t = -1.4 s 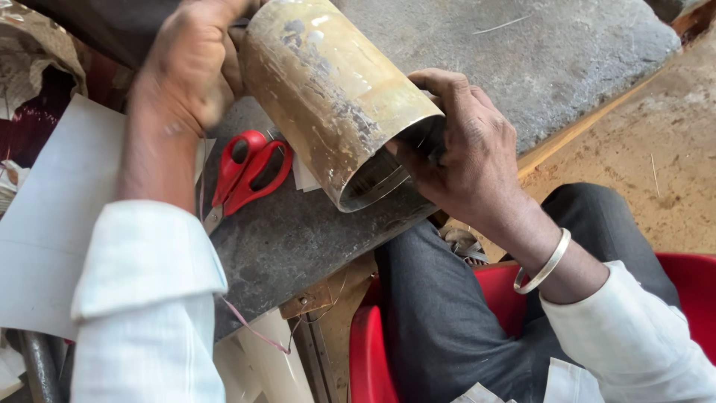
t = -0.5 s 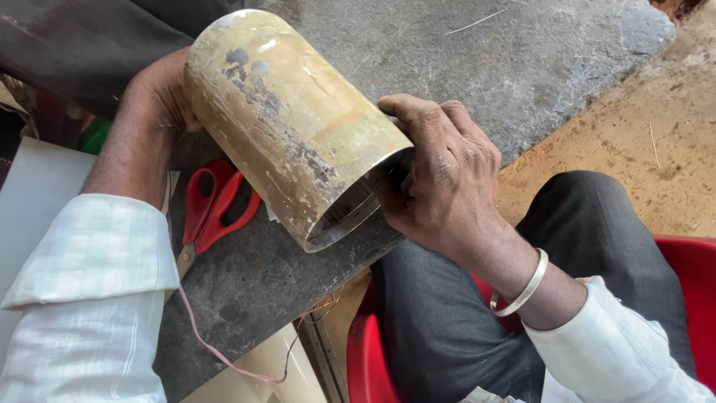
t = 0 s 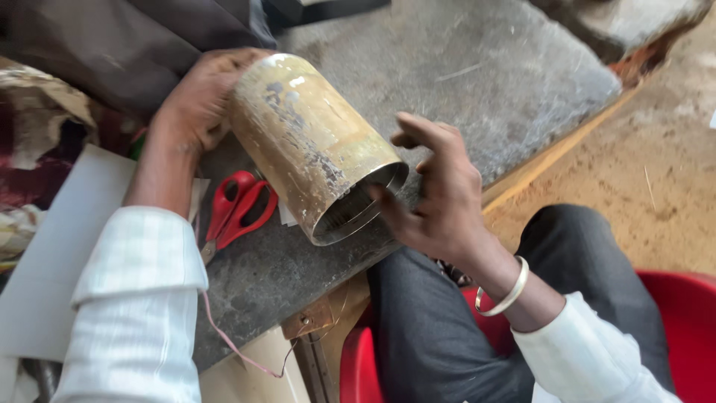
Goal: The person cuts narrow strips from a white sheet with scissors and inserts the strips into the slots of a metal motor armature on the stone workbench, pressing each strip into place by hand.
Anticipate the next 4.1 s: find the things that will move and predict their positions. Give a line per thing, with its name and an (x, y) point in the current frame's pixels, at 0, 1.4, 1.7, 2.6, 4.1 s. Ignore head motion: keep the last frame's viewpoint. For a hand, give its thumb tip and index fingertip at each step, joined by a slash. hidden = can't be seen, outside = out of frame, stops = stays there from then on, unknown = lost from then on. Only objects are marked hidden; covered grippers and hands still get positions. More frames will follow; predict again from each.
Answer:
cylindrical metal motor stator: (318, 146) (363, 98) (432, 56) (446, 78) (421, 74)
left hand: (262, 57)/(288, 74) (359, 37)/(265, 62) outside (500, 10)/(462, 26) outside/(483, 13)
right hand: (376, 183)/(407, 117) (502, 322)/(497, 299) (499, 334)/(501, 312) (504, 324)/(505, 302) (517, 326)/(513, 307)

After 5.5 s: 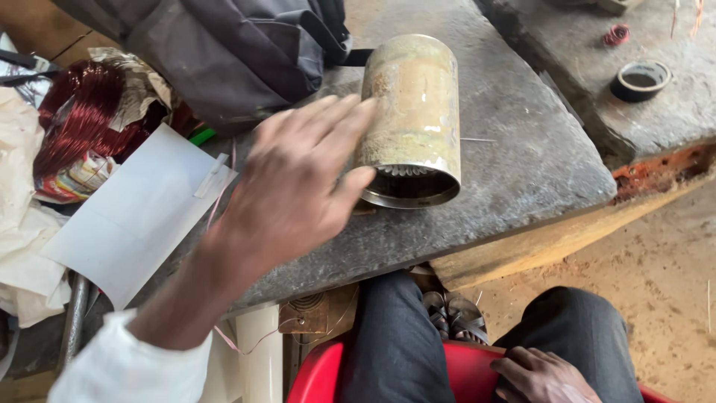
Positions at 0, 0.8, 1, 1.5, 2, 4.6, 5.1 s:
cylindrical metal motor stator: (412, 120) (412, 120) (412, 120) (403, 127) (398, 135) stops
red-handled scissors: (241, 205) (241, 205) (241, 205) (241, 205) (241, 205) hidden (454, 326)
narrow white insulation strip: hidden (319, 257) (296, 243) (288, 217) (462, 86) hidden (443, 305)
left hand: (364, 185)/(364, 119) (294, 294)/(305, 281) (273, 282)/(271, 272) (258, 213)/(260, 203) (418, 82)/(419, 81) unknown
right hand: (492, 391)/(485, 361) (446, 274)/(452, 220) (435, 229)/(475, 150) (433, 214)/(442, 164) (373, 245)/(369, 218) (395, 270)/(405, 235) (453, 374)/(473, 317)

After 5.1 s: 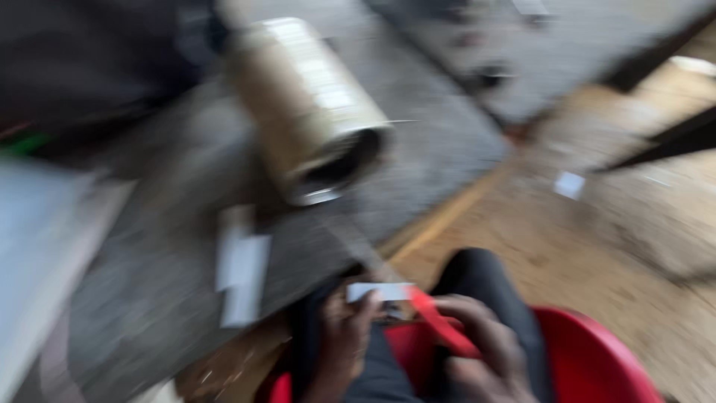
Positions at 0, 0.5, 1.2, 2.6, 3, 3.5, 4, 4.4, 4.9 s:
red-handled scissors: (416, 300) (444, 343) (422, 375) (456, 344) (462, 154) (444, 167) (433, 142) stops
narrow white insulation strip: (378, 292) (364, 296) (376, 311) (374, 309) (387, 296) (403, 302) (405, 305) (398, 312) (341, 167)
left hand: (373, 286)/(371, 280) (357, 290)/(356, 280) (366, 307)/(360, 309) (367, 304)/(366, 305) (381, 303)/(374, 292) (390, 309)/(385, 294) (386, 307)/(374, 290) (379, 305)/(372, 293) (408, 315)/(399, 292)
right hand: (432, 343)/(431, 286) (449, 400)/(438, 342) outside/(421, 367) (441, 380)/(464, 336) (488, 179)/(484, 150) (462, 179)/(447, 158) (435, 292)/(431, 265) (432, 332)/(425, 312) (353, 174)/(358, 162)

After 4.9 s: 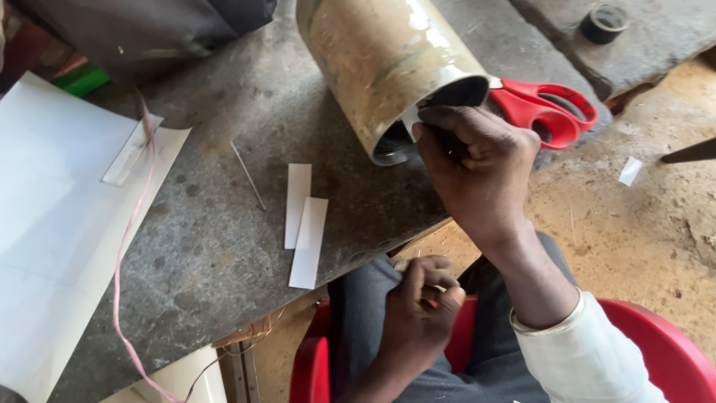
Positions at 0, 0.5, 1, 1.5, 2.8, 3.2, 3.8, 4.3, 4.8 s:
left hand: (459, 290)/(449, 265) (464, 305)/(458, 285) (468, 312)/(460, 293) (467, 313)/(459, 295) unknown
right hand: (423, 130)/(431, 116) (411, 123)/(416, 111) (413, 130)/(425, 110) (408, 133)/(421, 108) (391, 159)/(399, 139) (412, 151)/(419, 126) (410, 156)/(411, 130) (410, 149)/(415, 129) (428, 143)/(439, 134)

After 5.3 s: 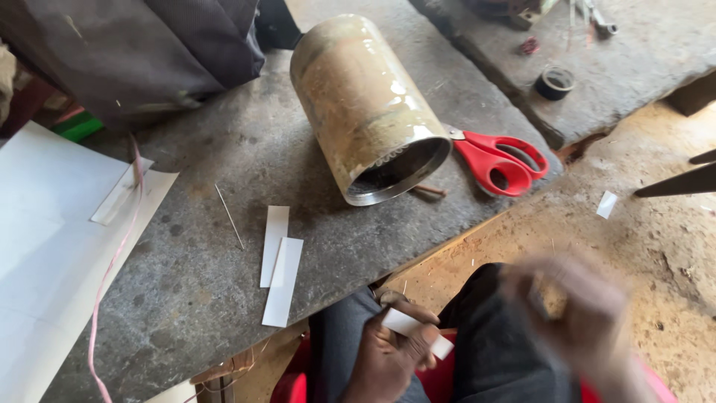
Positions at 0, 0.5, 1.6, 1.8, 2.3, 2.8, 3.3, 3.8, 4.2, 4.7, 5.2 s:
red-handled scissors: (475, 148) (490, 142) (446, 388) (440, 379) (436, 375) (435, 378) (433, 375) (519, 328) (489, 148) (483, 144) (483, 144)
narrow white insulation strip: (416, 332) (400, 312) (391, 331) (388, 331) (383, 333) (384, 333) (383, 332) (387, 325) (403, 324) (410, 293) (399, 227)
left hand: (436, 329)/(432, 324) (423, 314)/(428, 307) (416, 328)/(406, 317) (415, 330)/(404, 318) (415, 331)/(403, 318) (413, 330)/(401, 319) (412, 330)/(402, 317) (412, 325)/(400, 312) (422, 320)/(417, 322) (409, 320)/(402, 298) (438, 333)/(432, 319)
right hand: (510, 277)/(512, 272) (504, 182)/(518, 123) outside/(440, 365) outside/(435, 351) outside/(432, 354) outside/(432, 357) outside/(431, 356) (491, 363)/(531, 323) (516, 180)/(528, 148) (450, 306)/(448, 292) (397, 167)/(408, 164)

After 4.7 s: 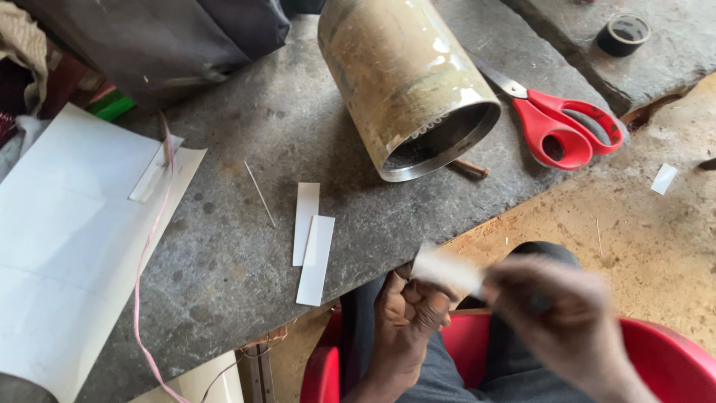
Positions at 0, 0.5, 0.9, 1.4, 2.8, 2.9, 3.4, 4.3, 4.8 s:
narrow white insulation strip: (447, 271) (436, 202) (426, 141) hidden hidden hidden hidden hidden hidden
left hand: (446, 299)/(437, 276) (476, 313)/(469, 298) (478, 325)/(473, 311) (473, 338)/(467, 321) (323, 2)/outside (330, 12)/(355, 25) (348, 25)/(361, 60) (352, 20)/(361, 59) (353, 18)/(362, 57)
right hand: (491, 285)/(490, 270) (436, 137)/(448, 133) (444, 147)/(450, 137) (424, 145)/(439, 125) (422, 193)/(417, 155) (422, 194)/(417, 156) stops

